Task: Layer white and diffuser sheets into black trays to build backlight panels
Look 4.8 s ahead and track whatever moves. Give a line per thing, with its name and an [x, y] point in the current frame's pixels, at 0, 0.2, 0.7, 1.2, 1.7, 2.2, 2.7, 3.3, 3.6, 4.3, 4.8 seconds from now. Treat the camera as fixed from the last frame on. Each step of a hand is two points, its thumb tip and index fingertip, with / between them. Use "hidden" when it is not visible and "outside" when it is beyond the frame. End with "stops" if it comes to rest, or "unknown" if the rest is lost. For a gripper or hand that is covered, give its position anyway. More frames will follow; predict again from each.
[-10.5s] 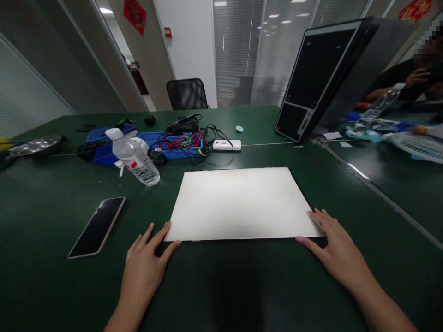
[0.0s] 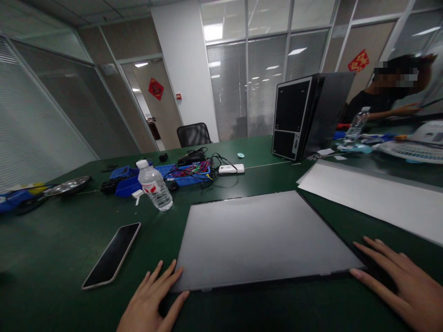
translucent diffuser sheet: [377, 192] [377, 192] [377, 192] [354, 209] [321, 234] [291, 241] [268, 254] [269, 244] [261, 242] [255, 234] [254, 235]
left hand: [182, 293]/[182, 268] [184, 292]/[183, 267] [181, 290]/[183, 268] [184, 292]/[191, 268] [185, 291]/[190, 267] [185, 292]/[191, 266] [185, 294]/[191, 265] [187, 303]/[188, 262] [184, 295]/[188, 264] stops

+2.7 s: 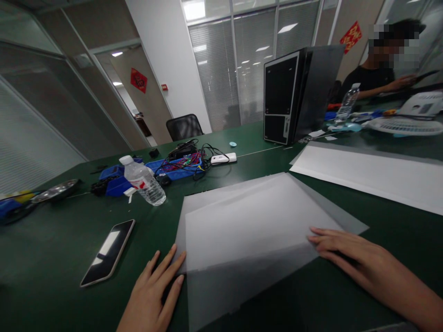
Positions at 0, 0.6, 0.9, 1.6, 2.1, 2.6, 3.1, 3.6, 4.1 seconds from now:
translucent diffuser sheet: [256, 235] [257, 226] [250, 225] [245, 219] [245, 220] [244, 218] [244, 218] [244, 218] hidden
translucent diffuser sheet: [368, 170] [368, 170] [368, 170] [368, 170] [368, 170] [368, 170] [362, 168] [276, 213] [236, 219]
left hand: [180, 281]/[184, 254] [183, 288]/[181, 252] [179, 282]/[182, 254] [177, 280]/[180, 254] [178, 281]/[180, 255] [179, 280]/[180, 253] [178, 279]/[179, 254] [176, 280]/[179, 253] [172, 280]/[165, 249]
right hand: [326, 258]/[314, 251] [331, 261]/[312, 236] [329, 244]/[320, 222] [324, 247]/[314, 226] [332, 246]/[320, 221] [365, 184]/[366, 174] [371, 190]/[370, 186] [281, 246]/[257, 233] [261, 256]/[240, 245]

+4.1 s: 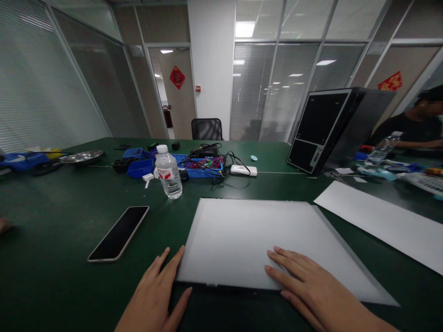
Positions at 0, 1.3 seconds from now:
white sheet: [384, 219] [399, 233]
left hand: [183, 286]/[181, 248] [187, 285]/[193, 255]
right hand: [286, 292]/[264, 271] [345, 231]/[337, 224]

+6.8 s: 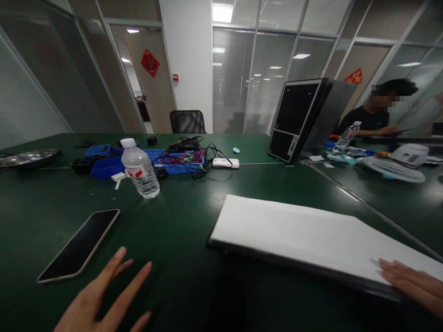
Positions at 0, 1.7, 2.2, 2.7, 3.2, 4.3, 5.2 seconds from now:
white sheet: hidden [386, 205] [386, 205] [371, 203] [335, 219] [251, 243] [242, 239]
black panel tray: hidden [249, 243] [239, 232] stops
translucent diffuser sheet: hidden [408, 228] [408, 228] [408, 228] [408, 228] [408, 228] [366, 210]

